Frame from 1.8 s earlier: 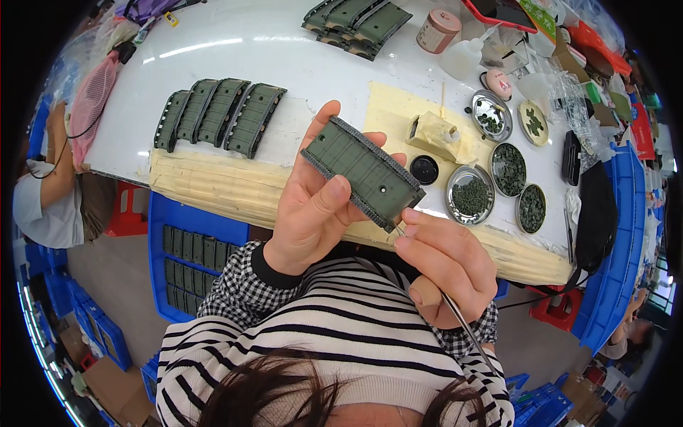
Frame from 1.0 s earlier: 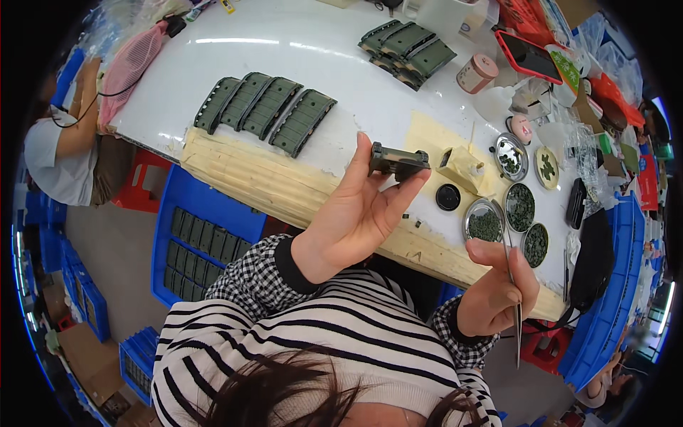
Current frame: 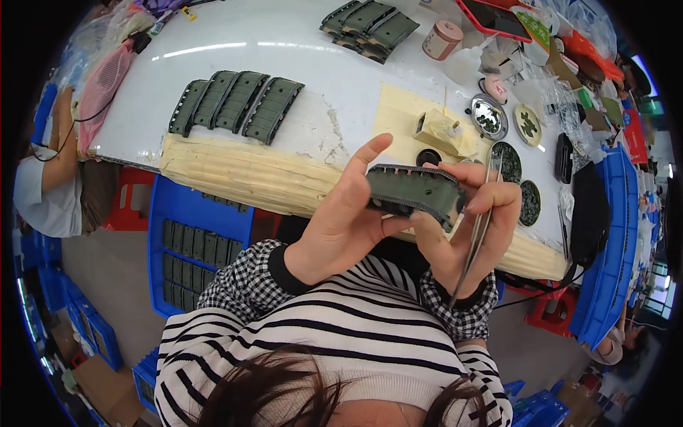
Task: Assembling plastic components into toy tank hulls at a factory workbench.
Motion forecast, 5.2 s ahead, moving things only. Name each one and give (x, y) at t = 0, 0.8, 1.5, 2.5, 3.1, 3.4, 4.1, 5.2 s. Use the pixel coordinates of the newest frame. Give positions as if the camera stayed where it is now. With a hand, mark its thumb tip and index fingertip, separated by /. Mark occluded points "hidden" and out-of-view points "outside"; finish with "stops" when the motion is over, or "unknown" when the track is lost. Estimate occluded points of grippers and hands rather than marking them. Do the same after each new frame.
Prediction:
green camouflage toy tank hull: (416, 193) (320, 169) (323, 164) (324, 161) (352, 182) (368, 189) (382, 166) (386, 178)
metal tweezers: (477, 230) (417, 222) (428, 227) (431, 225) (434, 226) (462, 227) (441, 211) (469, 200)
left hand: (358, 164)/(390, 141) (301, 164)/(327, 160) (300, 156)/(328, 153) (303, 154)/(330, 149) (351, 183)/(360, 154) (367, 191)/(372, 149) (388, 166)/(391, 183) (384, 191)/(383, 128)
right hand: (403, 216)/(470, 202) (408, 204)/(415, 203) (417, 202)/(425, 202) (419, 197)/(427, 198) (420, 197)/(430, 199) (433, 194)/(450, 198) (401, 182)/(422, 193) (430, 171)/(452, 173)

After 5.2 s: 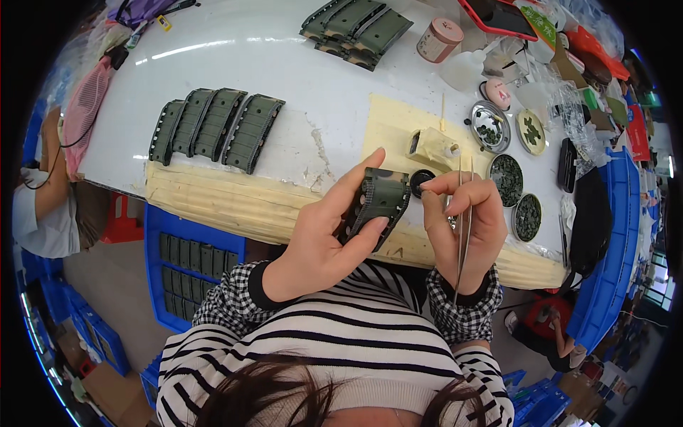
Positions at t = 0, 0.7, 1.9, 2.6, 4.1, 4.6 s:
green camouflage toy tank hull: (376, 207) (376, 211) (377, 208) (366, 206) (367, 210) (364, 198)
metal tweezers: (464, 233) (470, 233) (453, 234) (554, 251) (515, 248) (427, 274)
left hand: (374, 221)/(372, 151) (380, 229)/(381, 164) (378, 227)/(383, 165) (373, 218)/(375, 166) (369, 216)/(356, 146) (365, 206)/(369, 214)
right hand: (423, 199)/(447, 204) (430, 196)/(453, 198) (419, 216)/(433, 212) (555, 224)/(549, 217) (472, 215)/(477, 204) (384, 222)/(388, 203)

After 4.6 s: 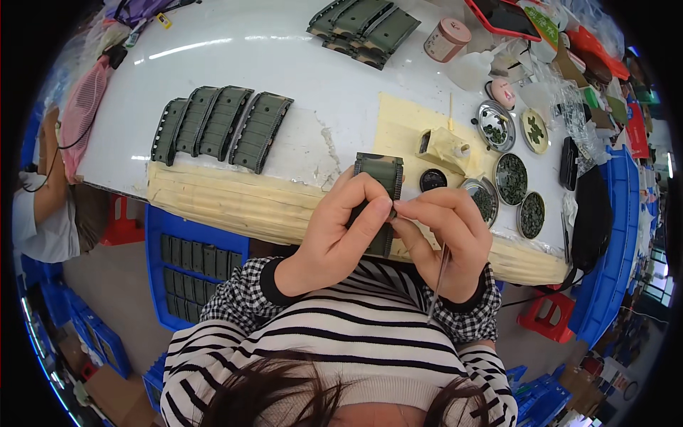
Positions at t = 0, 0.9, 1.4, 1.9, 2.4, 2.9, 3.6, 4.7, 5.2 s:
green camouflage toy tank hull: (377, 197) (389, 213) (393, 213) (381, 201) (375, 209) (383, 230) (381, 233) (381, 211) (381, 211)
metal tweezers: (441, 272) (428, 269) (424, 279) (510, 238) (473, 190) (519, 231) (513, 230) (507, 241) (509, 234)
thin glue applicator needle: (464, 147) (464, 147) (464, 147) (464, 147) (466, 146) (461, 187) (453, 186) stops
left hand: (378, 205)/(382, 214) (385, 227)/(398, 157) (382, 230)/(401, 159) (385, 207)/(387, 150) (371, 181)/(400, 163) (379, 186)/(425, 188) (378, 189)/(423, 190) (403, 231)/(389, 151) (402, 228)/(388, 149)
right hand: (397, 221)/(403, 203) (412, 204)/(422, 189) (416, 219)/(416, 191) (480, 177)/(490, 161) (464, 154)/(473, 140) (482, 187)/(476, 173) (472, 183)/(465, 170) (471, 194)/(464, 180) (475, 187)/(468, 173)

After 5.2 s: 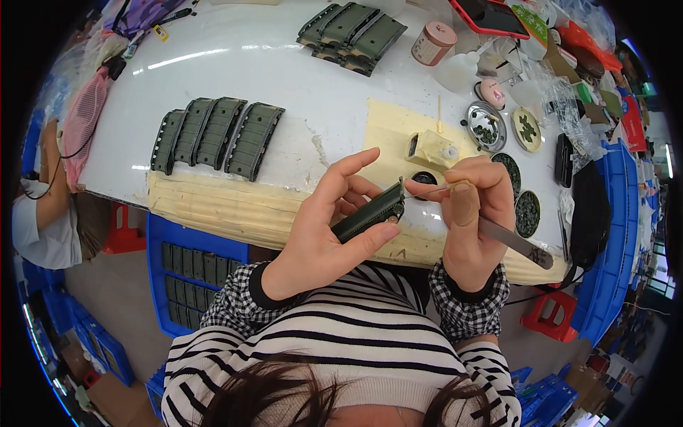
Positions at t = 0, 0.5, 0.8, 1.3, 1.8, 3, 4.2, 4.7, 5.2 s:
green camouflage toy tank hull: (370, 215) (380, 203) (380, 206) (355, 207) (299, 157) (260, 136) stops
green camouflage toy tank hull: hidden hidden hidden hidden hidden (318, 27) (311, 10) (359, 182) (360, 187)
metal tweezers: (496, 232) (468, 191) (475, 247) (473, 268) (467, 265) (493, 284) (505, 297) (515, 254) (513, 215)
thin glue applicator needle: (435, 191) (457, 148) (462, 149) stops
left hand: (391, 231)/(376, 154) (353, 197)/(392, 177) (355, 201)/(392, 181) (338, 176)/(366, 156) (308, 165)/(281, 114) (327, 15)/(312, 20) outside (365, 188)/(373, 151) (372, 195)/(374, 158)
right hand: (459, 187)/(452, 174) (462, 155)/(468, 144) (450, 189)/(464, 160) (437, 213)/(453, 184) (437, 213)/(444, 193) (468, 252)/(479, 225) (506, 277)/(487, 229) (556, 266)/(489, 221) (491, 200)/(488, 194)

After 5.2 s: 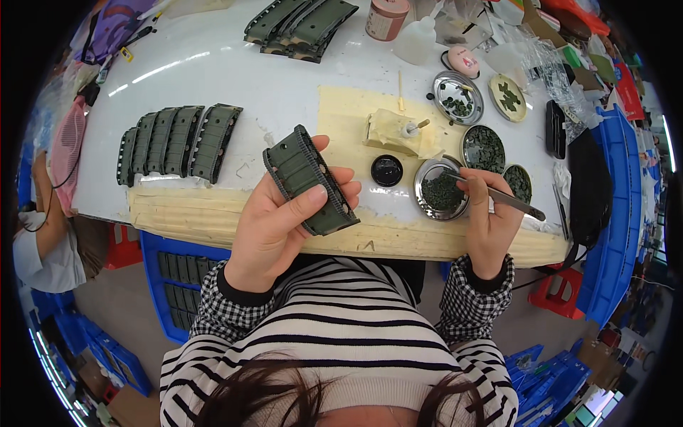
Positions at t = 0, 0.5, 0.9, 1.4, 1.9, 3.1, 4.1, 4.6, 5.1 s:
green camouflage toy tank hull: (309, 181) (319, 185) (316, 185) (350, 229) (339, 210) (340, 207) (310, 198) (298, 191) (301, 189)
metal tweezers: (497, 194) (492, 191) (492, 192) (432, 211) (402, 284) (402, 277) (447, 198) stops
left hand: (320, 189)/(326, 147) (327, 190)/(306, 122) (307, 178)/(324, 180) (331, 194)/(346, 228) (324, 189)/(344, 210) (327, 189)/(346, 207) (318, 201)/(330, 151) (298, 186)/(303, 150) (296, 184)/(307, 152)
right hand: (470, 179)/(466, 173) (466, 172)/(463, 168) (468, 174)/(463, 169) (395, 211)/(374, 203) (347, 276)/(349, 225) (357, 256)/(353, 221) (417, 180)/(408, 175) (410, 179)/(403, 174) (404, 181)/(402, 175)

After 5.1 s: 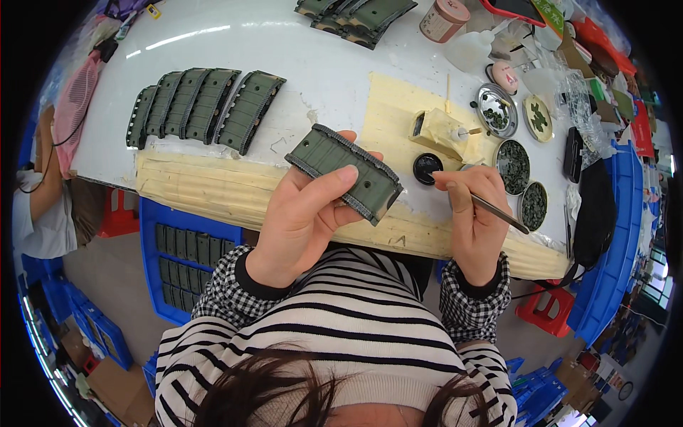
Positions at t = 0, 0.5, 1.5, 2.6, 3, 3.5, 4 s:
metal tweezers: (480, 202) (487, 242) (477, 235) (470, 251) (465, 258) (464, 268) (462, 267)
right hand: (445, 182)/(443, 175) (459, 228)/(440, 214) (438, 219)/(423, 204) (427, 240)/(425, 215) (421, 241)/(418, 220) (421, 264)/(425, 229) (422, 267)/(425, 223)

